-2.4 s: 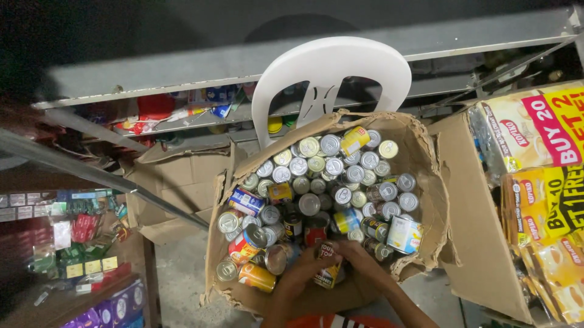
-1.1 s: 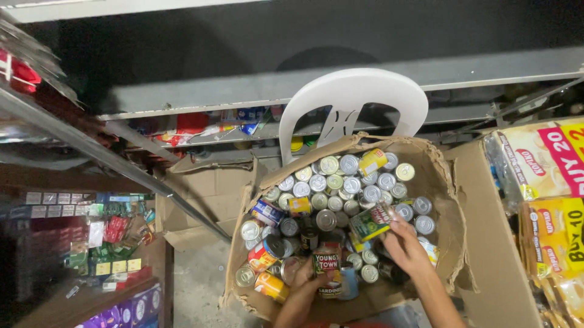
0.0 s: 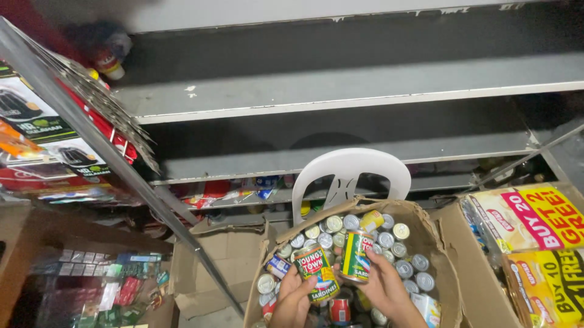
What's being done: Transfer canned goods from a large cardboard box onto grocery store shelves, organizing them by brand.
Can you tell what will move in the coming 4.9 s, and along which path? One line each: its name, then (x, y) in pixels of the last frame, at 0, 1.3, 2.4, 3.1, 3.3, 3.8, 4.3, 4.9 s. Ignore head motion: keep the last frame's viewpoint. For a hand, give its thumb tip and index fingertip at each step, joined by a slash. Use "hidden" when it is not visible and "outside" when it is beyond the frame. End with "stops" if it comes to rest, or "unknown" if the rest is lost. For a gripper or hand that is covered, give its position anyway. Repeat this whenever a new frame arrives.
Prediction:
green Young's Town sardine can: (317, 273) (296, 32) hidden hidden hidden outside stops
green Young's Town sardine can: (357, 257) (358, 124) outside outside outside outside outside outside
left hand: (315, 277)/(312, 251) (271, 18)/(301, 27) outside outside outside outside outside outside
right hand: (370, 249)/(349, 241) (390, 124)/(358, 114) outside outside outside outside outside outside

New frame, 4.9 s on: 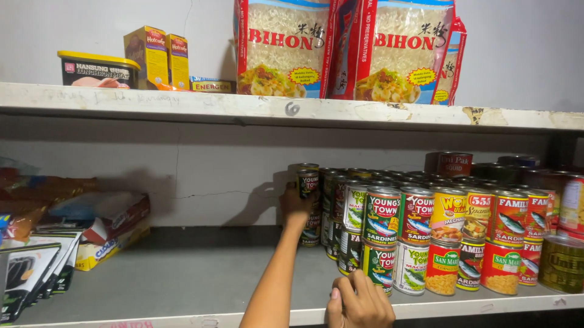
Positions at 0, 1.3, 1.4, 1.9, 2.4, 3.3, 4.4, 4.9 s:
green Young's Town sardine can: (309, 189) (324, 189) stops
left hand: (318, 191)/(305, 188) (331, 292)/(318, 265) (332, 323)/(322, 292) outside outside outside unknown
right hand: (337, 288)/(339, 287) (349, 291)/(350, 287) (346, 289)/(348, 284) outside outside outside outside outside

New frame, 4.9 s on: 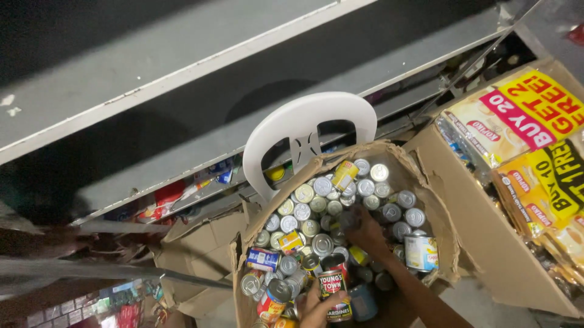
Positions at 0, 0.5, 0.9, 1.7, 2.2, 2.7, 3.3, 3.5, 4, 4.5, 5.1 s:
green Young's Town sardine can: (335, 294) (322, 273) (310, 261) hidden hidden hidden hidden hidden hidden hidden hidden
green Young's Town sardine can: (351, 220) (366, 239) (364, 221) (345, 152) hidden hidden hidden hidden hidden hidden hidden
left hand: (343, 294)/(334, 273) (318, 262)/(321, 252) (308, 252)/(306, 227) (190, 191)/(208, 148) unknown
right hand: (345, 231)/(353, 207) (374, 234)/(356, 225) (370, 221)/(354, 210) (375, 129)/(325, 123) unknown

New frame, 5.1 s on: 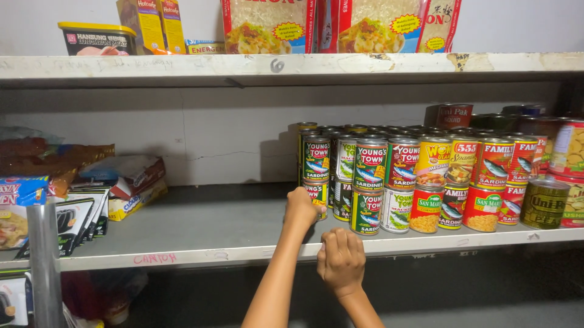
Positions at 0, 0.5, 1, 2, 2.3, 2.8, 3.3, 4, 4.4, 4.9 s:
left hand: (326, 209)/(314, 201) (324, 205)/(313, 196) (322, 205)/(311, 196) (323, 202)/(307, 198) (320, 205)/(298, 191) (290, 298)/(283, 266) outside outside outside outside
right hand: (324, 243)/(325, 237) (324, 245)/(325, 239) (322, 246)/(325, 241) (324, 246)/(327, 241) (328, 242)/(330, 236) (335, 278)/(333, 265) outside outside outside outside

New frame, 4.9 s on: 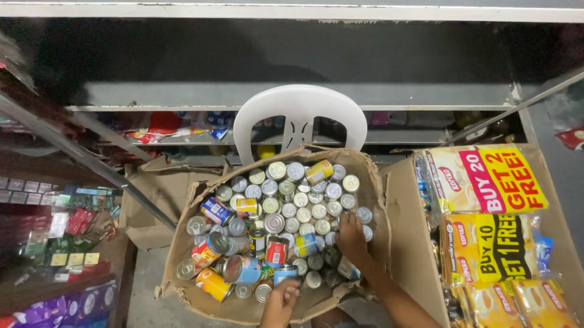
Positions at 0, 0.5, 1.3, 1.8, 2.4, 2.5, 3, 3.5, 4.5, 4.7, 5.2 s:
red Young's Town sardine can: hidden hidden (314, 277) (308, 285) (314, 289) (311, 288) (302, 241) (291, 189) outside outside outside
green Young's Town sardine can: hidden hidden hidden (331, 211) (315, 230) (313, 229) (308, 223) (314, 142) (406, 66) outside hidden
left hand: (294, 293)/(298, 285) (319, 261)/(315, 248) (308, 270)/(314, 268) (305, 278)/(309, 271) (313, 286)/(307, 268) (313, 290)/(306, 268) unknown
right hand: (337, 233)/(341, 217) (338, 226)/(337, 207) (333, 206)/(339, 179) (333, 219)/(338, 197) (320, 227)/(307, 226) (317, 225)/(302, 228) (318, 216)/(303, 213) (320, 154)/(306, 130) (414, 20)/outside outside unknown

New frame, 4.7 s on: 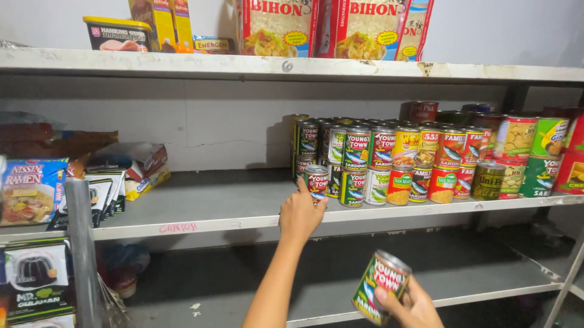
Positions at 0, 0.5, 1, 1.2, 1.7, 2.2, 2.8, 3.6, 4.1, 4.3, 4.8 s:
red Young's Town sardine can: (316, 185) (319, 184) (318, 188) (318, 187) (317, 187) (318, 187) (317, 189) (321, 187) (323, 187) (324, 196) (321, 193)
green Young's Town sardine can: (381, 287) (328, 149) (316, 154) (317, 154) (317, 154) (318, 154) (318, 156) (321, 153) (323, 149) (327, 154) (323, 155)
left hand: (327, 198)/(298, 178) (330, 197)/(302, 193) (327, 199)/(304, 197) (328, 196)/(304, 196) (326, 196)/(304, 195) (327, 196)/(304, 194) (327, 199)/(303, 198) (332, 197)/(305, 195) (331, 197)/(304, 183) (331, 205)/(317, 197) (327, 201)/(317, 198)
right hand: (380, 286)/(383, 260) (319, 161)/(342, 129) (310, 161)/(328, 134) (310, 160)/(327, 132) (306, 154)/(324, 133) (310, 152)/(320, 133) (313, 154)/(321, 137) (317, 152)/(326, 134) (336, 174)/(342, 165) (344, 218)/(346, 216) (344, 225)/(344, 220)

